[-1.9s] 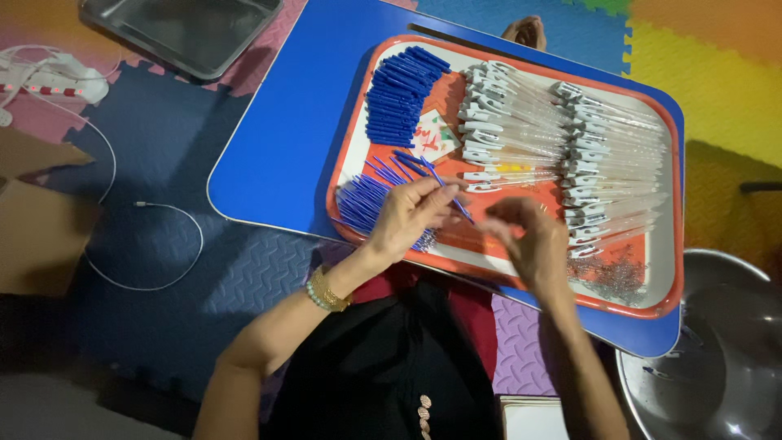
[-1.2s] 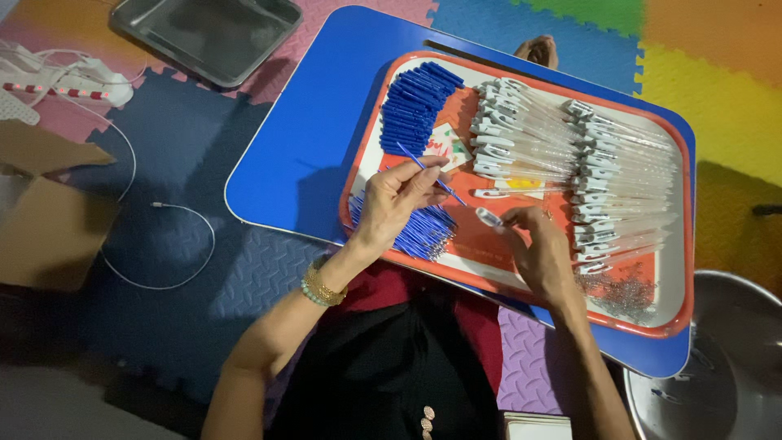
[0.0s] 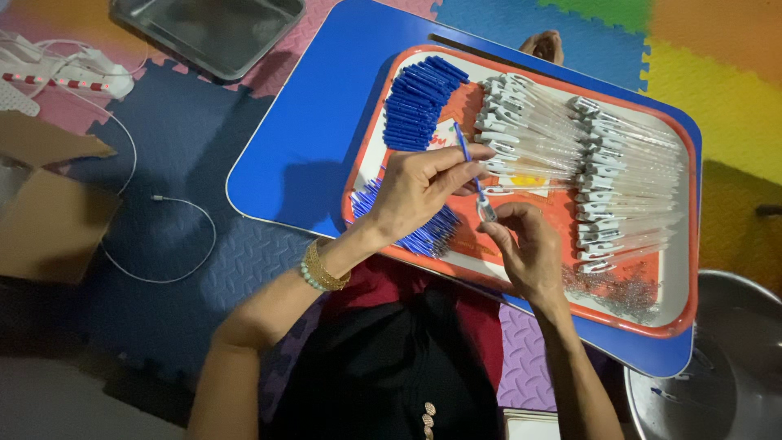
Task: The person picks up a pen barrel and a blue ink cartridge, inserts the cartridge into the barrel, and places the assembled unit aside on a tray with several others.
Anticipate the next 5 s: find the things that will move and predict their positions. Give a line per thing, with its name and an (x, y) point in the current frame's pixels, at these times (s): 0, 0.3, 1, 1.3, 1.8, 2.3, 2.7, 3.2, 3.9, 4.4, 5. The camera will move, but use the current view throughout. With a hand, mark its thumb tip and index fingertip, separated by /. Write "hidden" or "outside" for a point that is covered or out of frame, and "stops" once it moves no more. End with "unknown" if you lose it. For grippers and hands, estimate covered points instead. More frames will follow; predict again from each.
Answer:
clear pen barrel with white clip: (487, 215) (482, 202) (435, 234) (440, 258) (454, 264) (460, 265) (464, 274) (465, 276) (468, 266) (472, 261) (475, 258)
thin blue ink cartridge: (470, 165) (483, 206) (434, 242) (436, 264) (446, 270) (452, 276) (457, 281) (457, 282) hidden hidden hidden
blue pen plunger: hidden hidden hidden (518, 190) (536, 210) (537, 215) (530, 211) (541, 213) (522, 233) (524, 236) (530, 234)
left hand: (475, 165)/(491, 150) (499, 203)/(507, 144) (449, 204)/(465, 175) (464, 235)/(474, 209) (477, 250)/(489, 222) (480, 262)/(497, 235) (483, 264)/(498, 237) (486, 271)/(501, 242) (486, 268)/(496, 233) (484, 267)/(498, 239) (486, 262)/(500, 240)
right hand: (487, 224)/(496, 213) (482, 203)/(491, 194) (459, 192)/(447, 187) (511, 196)/(522, 173) (527, 219)/(530, 189) (551, 222)/(529, 227) (522, 240)/(533, 189) (530, 231)/(550, 185) (520, 231)/(545, 204) (516, 236)/(536, 221) (520, 229)/(534, 214)

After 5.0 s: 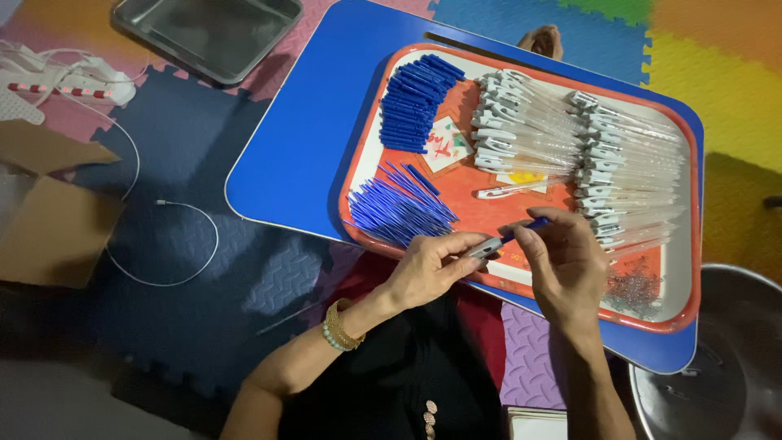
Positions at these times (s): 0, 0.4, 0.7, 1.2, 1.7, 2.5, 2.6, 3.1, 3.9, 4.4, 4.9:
clear pen barrel with white clip: (468, 255) (476, 256) (470, 259) (474, 258) (493, 260) (494, 259) (495, 259) (503, 255) (505, 265) (508, 269) (513, 267)
blue pen plunger: (523, 230) (536, 229) (533, 230) (532, 235) (544, 233) (551, 238) (552, 238) (539, 240) (560, 249) (554, 254) (559, 256)
left hand: (481, 260)/(494, 237) (490, 263)/(501, 240) (482, 264)/(492, 240) (492, 263)/(503, 245) (509, 269)/(517, 247) (501, 273)/(514, 248) (499, 273)/(512, 248) (512, 271)/(524, 245) (510, 281)/(524, 254) (516, 283)/(532, 253) (523, 279)/(531, 280)
right hand: (514, 226)/(527, 210) (527, 221)/(547, 208) (529, 223)/(544, 207) (529, 227)/(543, 215) (544, 230)/(569, 216) (542, 229)/(569, 220) (540, 231)/(565, 219) (545, 241)/(545, 239) (580, 237)/(574, 234) (565, 254)/(564, 244) (554, 256)/(548, 249)

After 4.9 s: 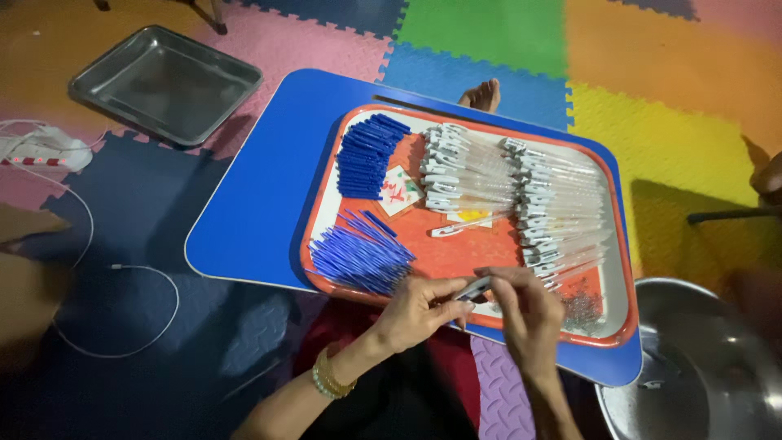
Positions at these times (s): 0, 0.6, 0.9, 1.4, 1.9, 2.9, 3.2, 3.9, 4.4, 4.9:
left hand: (471, 305)/(480, 304) (471, 309)/(481, 282) (470, 310)/(482, 285) (474, 310)/(487, 286) (473, 312)/(486, 298) (472, 305)/(479, 291) (474, 304)/(482, 286) (477, 309)/(491, 288) (473, 305)/(487, 279) (466, 295)/(488, 301)
right hand: (495, 280)/(490, 275) (515, 264)/(525, 272) (503, 278)/(502, 285) (510, 282)/(501, 282) (506, 283)/(500, 287) (501, 278)/(499, 286) (499, 274)/(503, 280) (504, 282)/(501, 281) (528, 283)/(512, 271) (521, 288)/(509, 280)

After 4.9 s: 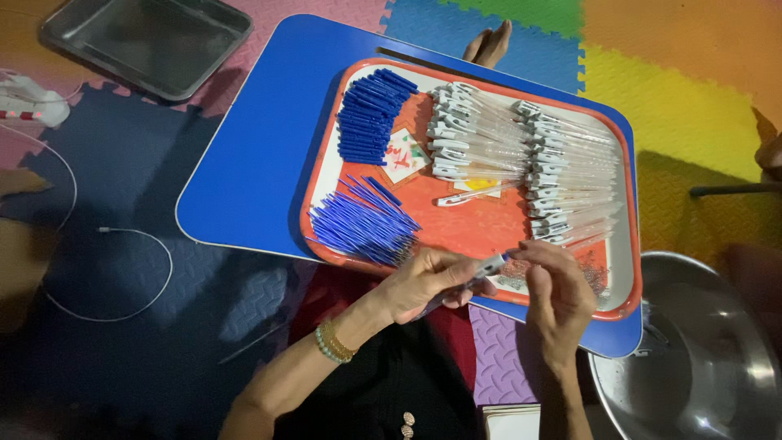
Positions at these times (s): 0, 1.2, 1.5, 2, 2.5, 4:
left hand: (473, 270)/(495, 275) (409, 221)/(415, 202) (384, 195)/(389, 185) (393, 203)/(391, 196) (414, 210)/(421, 201) (469, 238)/(462, 237)
right hand: (534, 264)/(520, 255) (719, 336)/(710, 347) (699, 349)/(715, 334) (500, 258)/(509, 252) (495, 247)/(499, 239) (468, 239)/(470, 232)

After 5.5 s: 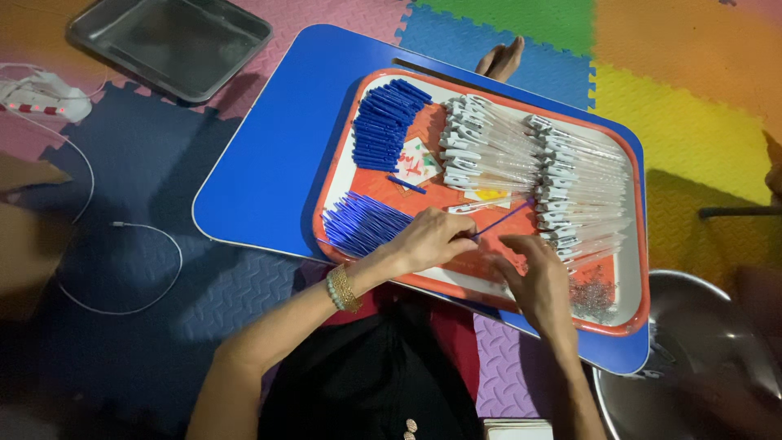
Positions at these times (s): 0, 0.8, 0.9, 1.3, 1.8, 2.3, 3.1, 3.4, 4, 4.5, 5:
thin blue ink cartridge: (500, 220) (563, 239) (559, 239) (560, 241) (551, 242) (545, 241) (534, 241) (532, 239) (537, 239) (539, 248) (566, 252)
blue pen plunger: (407, 185) (407, 185) (407, 185) (407, 185) (407, 185) (407, 185) (409, 185) (409, 185) (442, 207) (457, 212) (442, 215)
left hand: (475, 245)/(473, 237) (475, 236)/(480, 223) (477, 236)/(481, 224) (476, 236)/(481, 224) (481, 240)/(484, 228) (463, 217)/(467, 208) (417, 215)/(418, 213) (407, 183)/(410, 177) (446, 213)/(457, 188) (455, 204)/(458, 192) (448, 220)/(457, 197)
right hand: (492, 259)/(501, 240) (543, 237)/(551, 233) (540, 234)/(547, 232) (541, 236)/(549, 235) (534, 238)/(540, 236) (526, 237)/(528, 236) (513, 238)/(519, 239) (509, 238)/(513, 239) (517, 238)/(522, 238) (513, 242)/(522, 241) (540, 244)/(550, 245)

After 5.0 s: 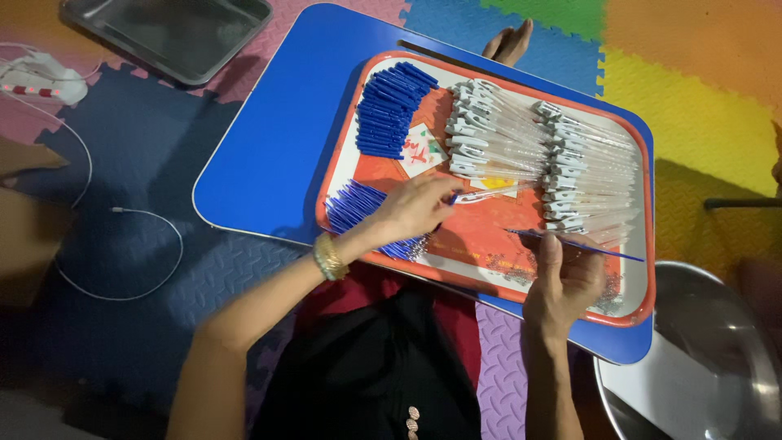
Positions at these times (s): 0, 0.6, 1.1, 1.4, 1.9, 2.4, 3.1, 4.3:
thin blue ink cartridge: (575, 244) (587, 242) (602, 229) (581, 202) (425, 206) (412, 214) (419, 239) hidden
clear pen barrel with white clip: (485, 194) (502, 201) (498, 211) (500, 213) (434, 196) (416, 199) (431, 228) (468, 253)
blue pen plunger: (447, 205) (437, 223) (437, 223) (437, 223) (437, 223) (437, 223) (507, 205) (523, 248)
left hand: (453, 210)/(463, 187) (484, 194)/(491, 178) (508, 218)/(525, 199) (514, 220)/(529, 200) (453, 169)/(469, 147) (435, 170)/(447, 142) (465, 215)/(473, 194) (482, 277)/(503, 239)
right hand: (549, 236)/(559, 237) (561, 230)/(568, 231) (568, 217)/(584, 219) (532, 209)/(547, 204) (435, 208)/(440, 199) (467, 215)/(469, 208) (506, 223)/(500, 212) (549, 254)/(544, 247)

